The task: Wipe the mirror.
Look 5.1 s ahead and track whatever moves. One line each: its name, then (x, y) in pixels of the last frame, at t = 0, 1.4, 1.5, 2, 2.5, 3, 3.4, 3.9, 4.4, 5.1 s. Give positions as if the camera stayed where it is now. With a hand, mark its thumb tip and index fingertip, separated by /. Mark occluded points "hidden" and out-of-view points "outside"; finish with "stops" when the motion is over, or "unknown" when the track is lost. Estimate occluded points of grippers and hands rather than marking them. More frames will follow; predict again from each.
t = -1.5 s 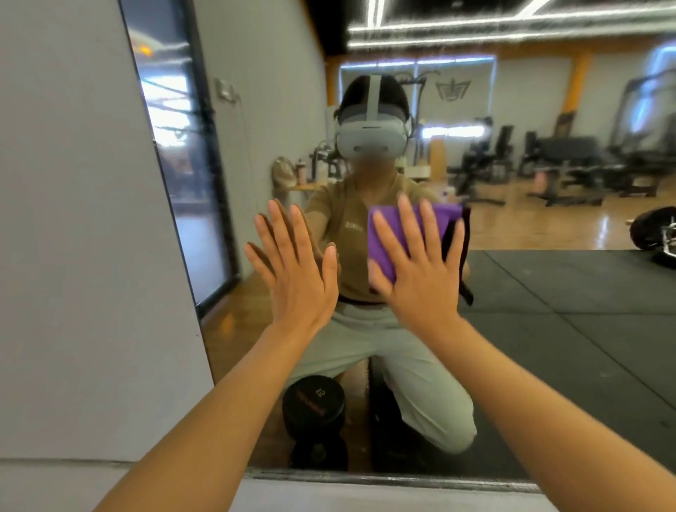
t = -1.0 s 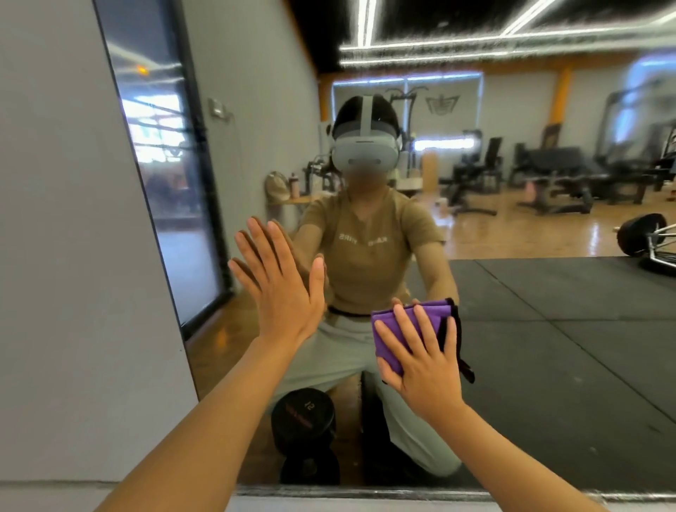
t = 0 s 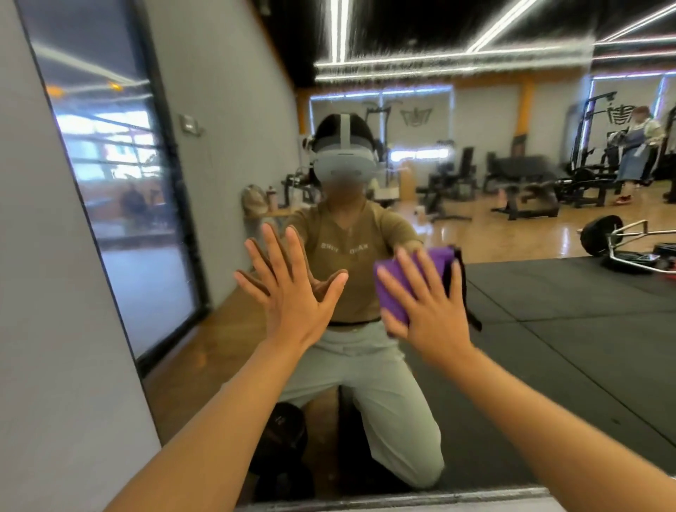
purple cleaning cloth with black trim: (420, 288) (492, 327) (493, 326) (524, 190) (513, 306) (513, 281) (507, 360) (509, 350) (516, 335) (509, 407)
left hand: (343, 273)/(283, 229) (382, 279)/(351, 233) (392, 279)/(362, 232) (393, 277)/(361, 231) (393, 276)/(362, 230) (393, 276)/(362, 230) (392, 288)/(366, 243) (391, 298)/(368, 259) stops
right hand: (382, 304)/(382, 262) (453, 335)/(458, 295) (453, 336)/(459, 295) (481, 193)/(508, 145) (470, 315)/(481, 271) (478, 283)/(488, 242) (475, 365)/(477, 326) (475, 355)/(484, 318) (480, 338)/(489, 300) (480, 415)/(475, 378)

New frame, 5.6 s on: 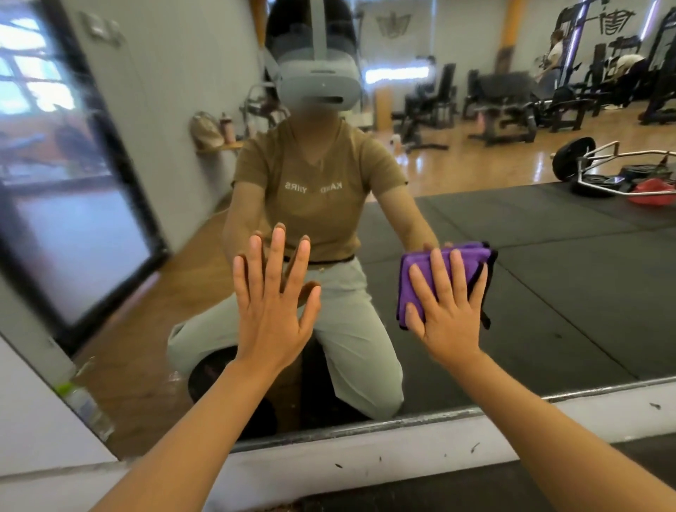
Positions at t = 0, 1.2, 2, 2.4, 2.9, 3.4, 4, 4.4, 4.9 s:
purple cleaning cloth with black trim: (445, 285) (384, 362) (346, 365) (346, 279) (321, 368) (290, 351) (249, 337) (259, 400) (215, 354)
left hand: (313, 283)/(298, 236) (276, 321)/(255, 275) (259, 340)/(239, 298) (246, 345)/(234, 301) (211, 357)/(187, 312) (184, 364)/(147, 320) (166, 378)/(122, 335) (152, 380)/(124, 337) (128, 382)/(103, 341)
right hand: (409, 296)/(416, 257) (364, 378)/(348, 351) (334, 392)/(307, 373) (311, 298)/(307, 256) (305, 392)/(279, 367) (263, 353)/(270, 320) (225, 333)/(234, 300) (238, 419)/(222, 392) (193, 357)/(184, 326)

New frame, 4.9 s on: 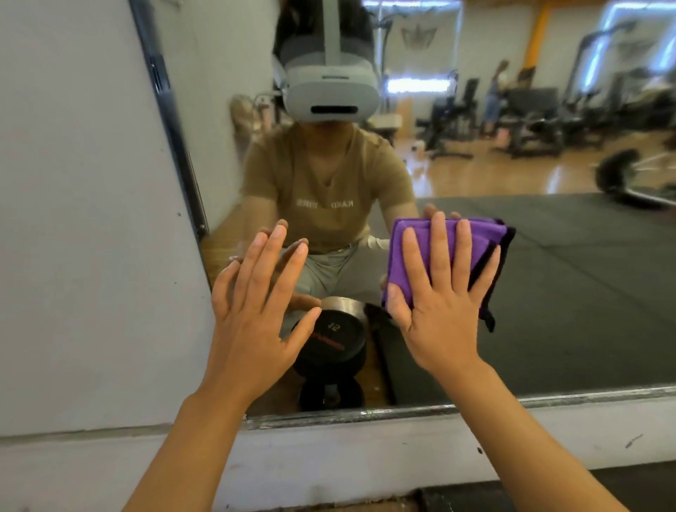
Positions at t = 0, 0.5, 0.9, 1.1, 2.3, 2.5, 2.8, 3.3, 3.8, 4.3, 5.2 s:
purple cleaning cloth with black trim: (446, 264) (391, 287) (357, 277) (360, 340) (274, 221) (275, 277) (296, 359) (291, 345) (301, 320) (342, 386) (405, 344)
left hand: (313, 299)/(294, 239) (309, 303)/(280, 239) (290, 297)/(231, 230) (273, 299)/(237, 238) (259, 345)/(199, 243) (257, 359)/(199, 245) (249, 338)/(194, 244) (223, 301)/(194, 242) (221, 301)/(189, 243) (245, 310)/(225, 261) (293, 317)/(276, 269)
right hand: (392, 275)/(413, 221) (358, 317)/(338, 280) (321, 313)/(306, 269) (340, 379)/(311, 351) (242, 258)/(209, 209) (250, 320)/(216, 283) (281, 404)/(243, 382) (270, 386)/(239, 358) (273, 348)/(252, 314) (321, 413)/(305, 378) (369, 350)/(376, 310)

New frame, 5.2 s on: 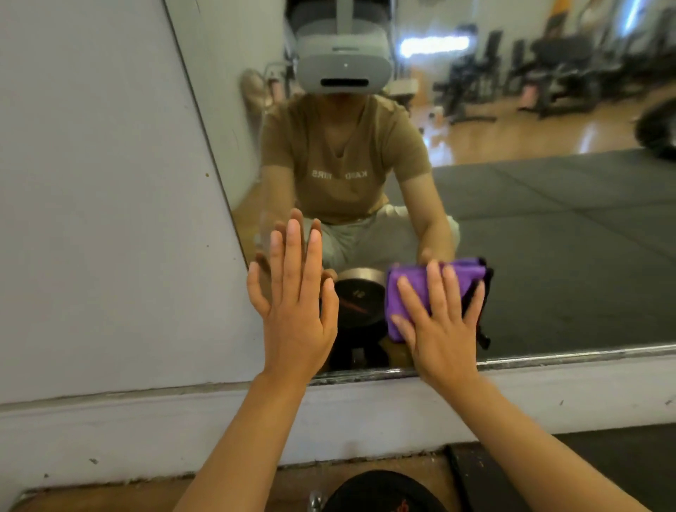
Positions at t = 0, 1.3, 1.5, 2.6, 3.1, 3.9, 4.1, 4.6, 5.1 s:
purple cleaning cloth with black trim: (436, 299) (495, 341) (527, 286) (599, 282) (641, 257) (671, 271) outside (669, 320) outside
left hand: (324, 275)/(305, 227) (374, 273)/(347, 225) (375, 273)/(347, 228) (407, 273)/(389, 226) (428, 277)/(411, 228) (531, 265)/(512, 205) (534, 263)/(520, 200) (568, 261)/(568, 200) (615, 237)/(608, 176)
right hand: (400, 307)/(406, 266) (462, 354)/(462, 320) (485, 289)/(500, 249) (565, 286)/(602, 247) (607, 256)/(658, 215) (636, 268)/outside (655, 213)/outside (641, 314)/outside outside

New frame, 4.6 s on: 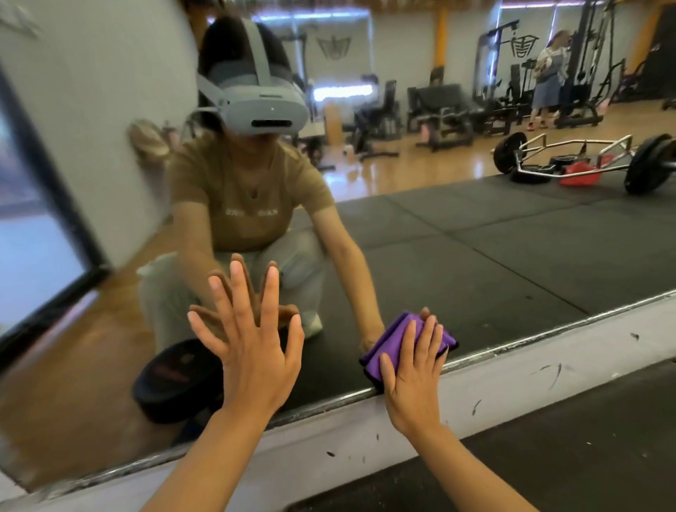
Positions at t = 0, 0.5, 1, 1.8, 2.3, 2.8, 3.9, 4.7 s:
purple cleaning cloth with black trim: (408, 350) (432, 306) (445, 305) (438, 351) (433, 309) (412, 239) hidden hidden
left hand: (294, 315)/(265, 265) (326, 290)/(299, 239) (327, 289)/(296, 240) (328, 289)/(298, 239) (323, 296)/(298, 245) (300, 290)/(284, 247) unknown
right hand: (389, 348)/(416, 313) (404, 313)/(423, 273) (418, 307)/(428, 266) (413, 367)/(412, 331) (404, 319)/(409, 280) (403, 254)/(399, 224) unknown

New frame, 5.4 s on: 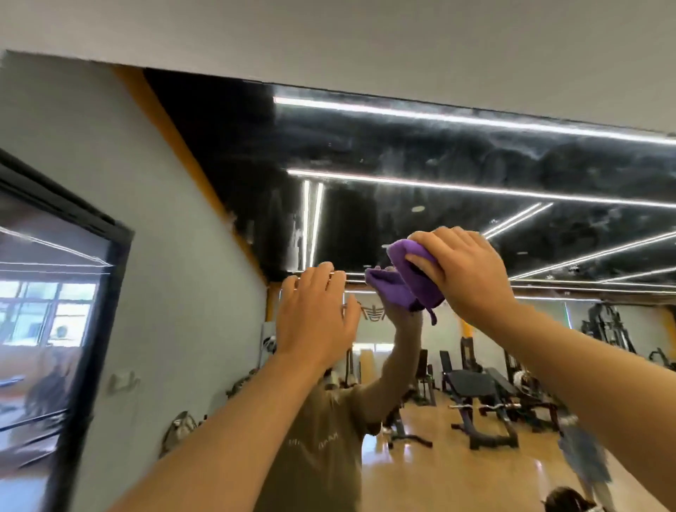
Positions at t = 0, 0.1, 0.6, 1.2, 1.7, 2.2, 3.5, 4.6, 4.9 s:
purple cleaning cloth with black trim: (417, 270) (417, 244) (385, 200) (384, 178) (374, 180) (380, 197) (443, 176) (402, 184) (509, 182)
left hand: (352, 287)/(345, 266) (352, 265)/(343, 239) (347, 243)/(330, 205) (341, 249)/(328, 219) (341, 249)/(327, 217) (341, 250)/(327, 220) (342, 248)/(329, 215) (370, 242)/(346, 209) (376, 241)/(346, 208)
right hand: (412, 252)/(415, 240) (413, 225)/(416, 213) (377, 202)/(381, 186) (371, 181)/(373, 151) (369, 184)/(366, 154) (371, 202)/(365, 177) (438, 176)/(455, 154) (404, 184)/(405, 154) (509, 184)/(521, 163)

